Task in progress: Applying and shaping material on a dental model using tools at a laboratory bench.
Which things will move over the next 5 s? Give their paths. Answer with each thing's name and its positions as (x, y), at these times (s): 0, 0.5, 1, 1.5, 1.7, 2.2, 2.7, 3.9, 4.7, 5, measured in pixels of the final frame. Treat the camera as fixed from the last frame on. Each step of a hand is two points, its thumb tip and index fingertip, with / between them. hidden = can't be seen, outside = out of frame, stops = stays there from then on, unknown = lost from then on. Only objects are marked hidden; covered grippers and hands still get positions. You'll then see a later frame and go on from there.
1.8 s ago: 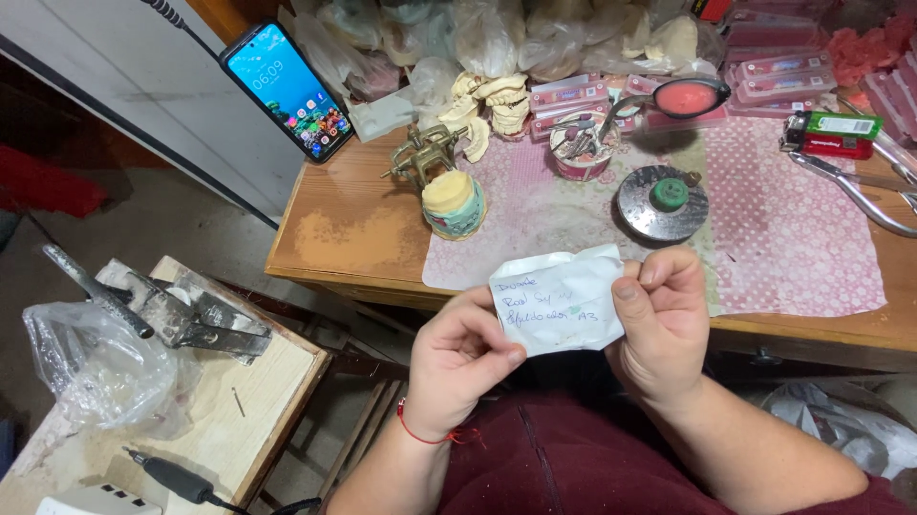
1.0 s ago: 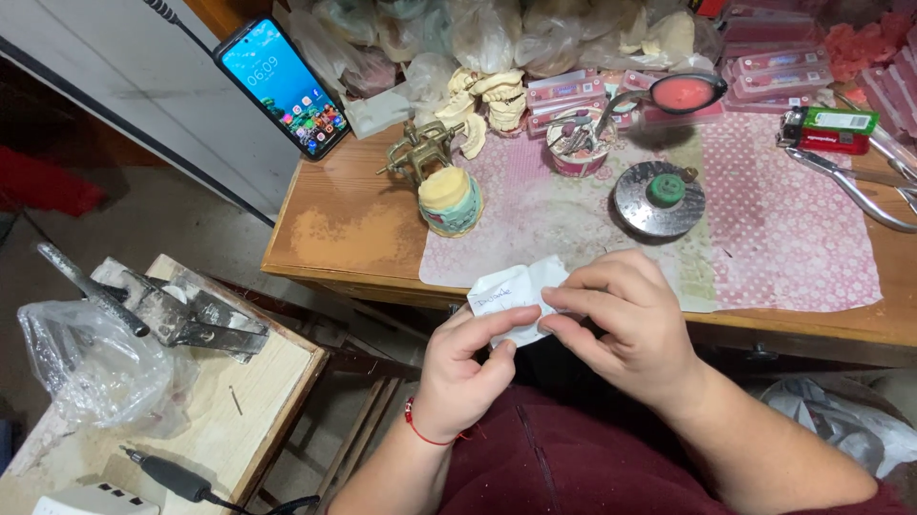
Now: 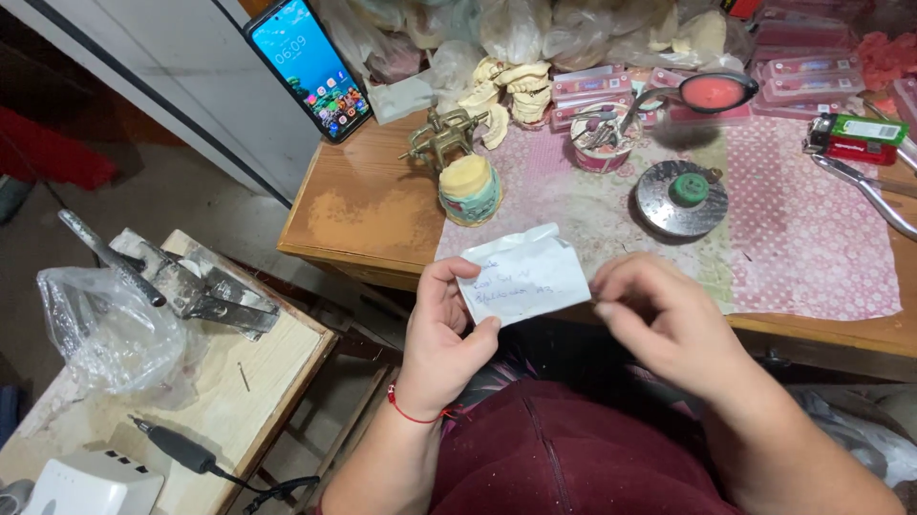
white handwritten paper note: (524, 278) (541, 288) (560, 304) (555, 349) (554, 350) (530, 325) (536, 303) (561, 298) (620, 18) (606, 27)
left hand: (498, 324)/(473, 274) (512, 333)/(511, 310) (525, 344)/(531, 307) (490, 348)/(528, 371) (504, 363)/(526, 379) (499, 326)/(468, 335) (491, 300)/(493, 291) (518, 341)/(520, 278) (567, 43)/(571, 16) (513, 111)/(510, 86)
right hand: (600, 314)/(599, 303) (598, 324)/(590, 292) (597, 307)/(603, 277) (603, 332)/(592, 336) (600, 337)/(588, 342) (583, 340)/(617, 324) (584, 306)/(571, 293) (609, 321)/(610, 259) (647, 294)/(657, 219) (644, 305)/(632, 281)

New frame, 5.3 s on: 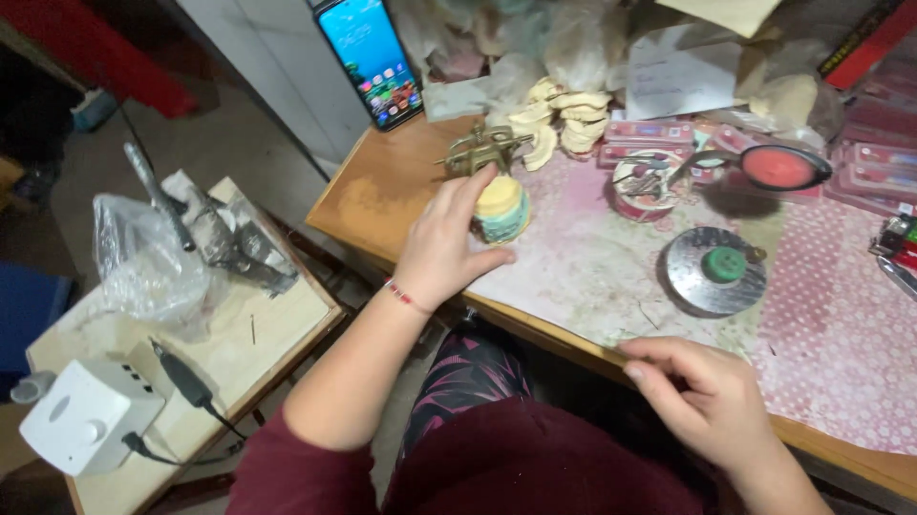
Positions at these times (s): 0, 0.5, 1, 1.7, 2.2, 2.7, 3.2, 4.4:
dental model on hinged brass articulator: (494, 190) (486, 245) (480, 278) (531, 251) (534, 252) (511, 225) (525, 210) hidden
left hand: (512, 260)/(493, 171) (474, 300)/(467, 207) (455, 342)/(469, 236) (505, 282)/(511, 209) (514, 284)/(514, 218) (462, 206)/(466, 150) (493, 174)/(487, 126) (241, 329)/(247, 342)
right hand: (633, 370)/(627, 351) (606, 358)/(600, 334) (524, 344)/(542, 296) (557, 290)/(553, 231) (534, 304)/(550, 240) (532, 307)/(549, 233) (546, 303)/(559, 233) unknown

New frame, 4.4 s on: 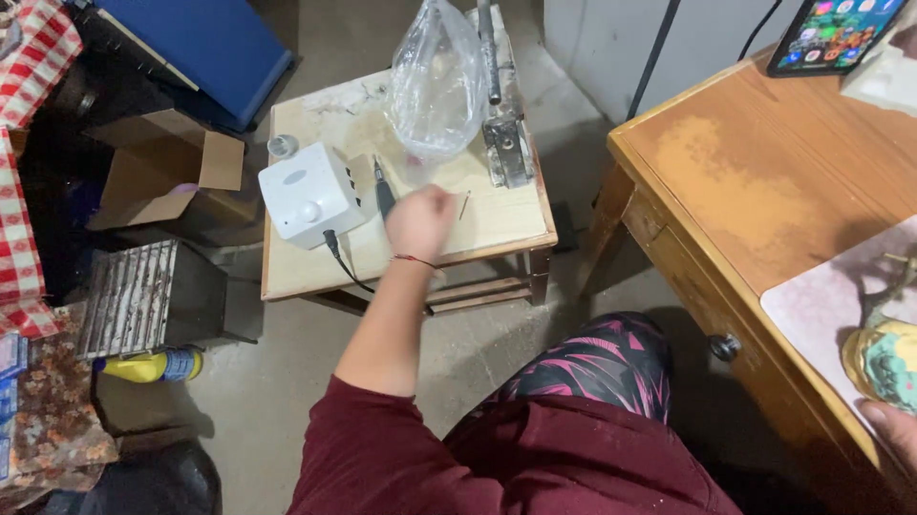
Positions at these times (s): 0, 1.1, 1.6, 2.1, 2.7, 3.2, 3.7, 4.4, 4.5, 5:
clear plastic bag: (436, 86) (377, 117) (390, 132) (415, 149) (432, 167) (464, 169) (412, 160) (427, 163) (455, 176) (455, 176)
pink U-shaped denture base with red wax: hidden hidden hidden hidden hidden hidden hidden (349, 153) (376, 156) outside
left hand: (454, 199)/(448, 212) (411, 135)/(400, 146) (402, 148)/(403, 145) (440, 164)/(420, 157) (457, 185)/(455, 151) (465, 185)/(457, 165) (414, 154)/(385, 134) (342, 153)/(339, 166) (368, 169)/(377, 172) (903, 382)/(904, 384)

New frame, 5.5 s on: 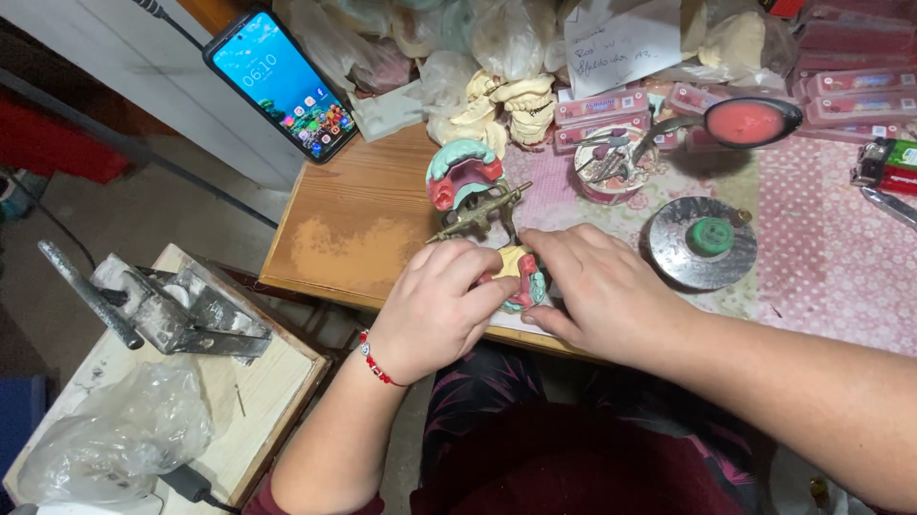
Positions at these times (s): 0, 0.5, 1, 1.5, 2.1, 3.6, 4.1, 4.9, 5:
left hand: (497, 295)/(511, 288) (472, 303)/(502, 285) (492, 314)/(513, 287) (527, 317)/(528, 298) (507, 322)/(476, 273) (512, 318)/(491, 286) stops
right hand: (537, 318)/(523, 235) (547, 319)/(524, 230) (543, 321)/(544, 270) (550, 313)/(544, 275) (563, 279)/(535, 216) (533, 319)/(532, 256) (536, 270)/(531, 259) stops

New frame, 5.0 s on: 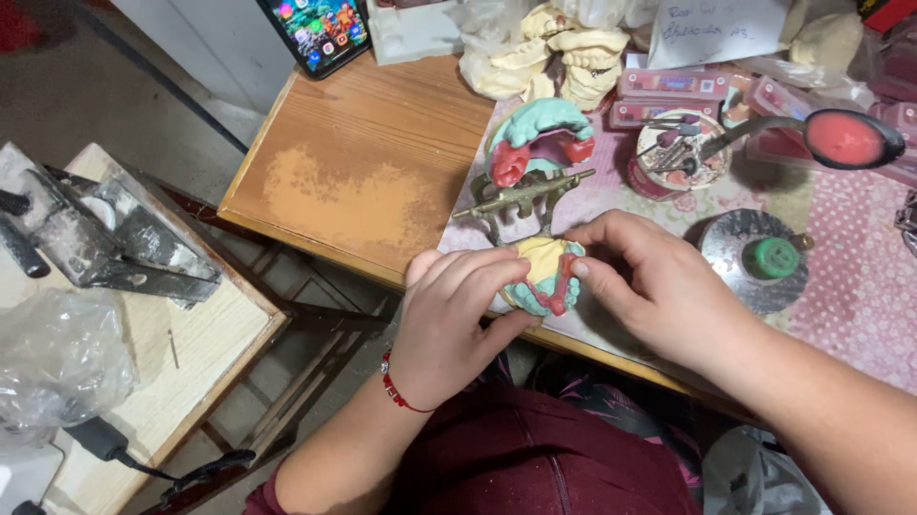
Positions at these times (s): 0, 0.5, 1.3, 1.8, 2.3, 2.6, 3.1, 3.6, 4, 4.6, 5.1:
dental model on hinged brass articulator: (533, 207) (535, 206) (537, 196) (538, 201) (537, 199) (533, 200) (533, 200) (547, 200) (534, 200) (545, 199) (517, 194)
pink U-shaped denture base with red wax: (555, 293) (557, 293) (560, 287) (555, 296) (593, 232) (589, 224) (581, 238) (624, 213) (634, 212) (625, 221) (577, 226)
left hand: (540, 314)/(525, 271) (543, 322)/(528, 268) (526, 270)/(535, 262) (532, 301)/(538, 245) (535, 305)/(525, 230) (517, 304)/(514, 231) (514, 304)/(517, 248) (494, 305)/(489, 247) (477, 293)/(474, 247) (481, 294)/(480, 250) (500, 300)/(507, 260)
right hand: (578, 267)/(572, 247) (580, 267)/(571, 247) (615, 266)/(571, 218) (613, 293)/(570, 270) (631, 244)/(619, 231) (615, 251)/(604, 238) (611, 258)/(597, 241) (622, 248)/(628, 227) (617, 241)/(626, 223) (621, 249)/(626, 227) (599, 247)/(595, 231)

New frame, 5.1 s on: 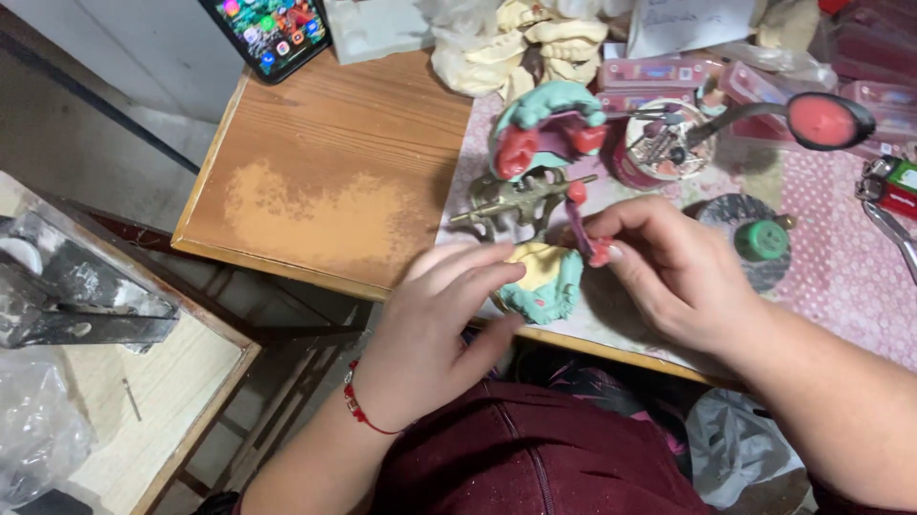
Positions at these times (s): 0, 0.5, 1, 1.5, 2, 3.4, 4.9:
pink U-shaped denture base with red wax: (582, 229) (588, 218) (599, 208) (602, 208) (606, 206) (600, 234) (567, 316)
left hand: (522, 318)/(522, 274) (562, 288)/(558, 301) (563, 266)/(559, 280) (560, 259)/(558, 277) (560, 265)/(561, 283) outside (584, 333)/(569, 315)
right hand: (609, 250)/(601, 232) (617, 245)/(602, 227) (624, 247)/(611, 228) (626, 245)/(611, 229) (630, 244)/(617, 226) (622, 259)/(611, 248) (613, 291)/(600, 298)

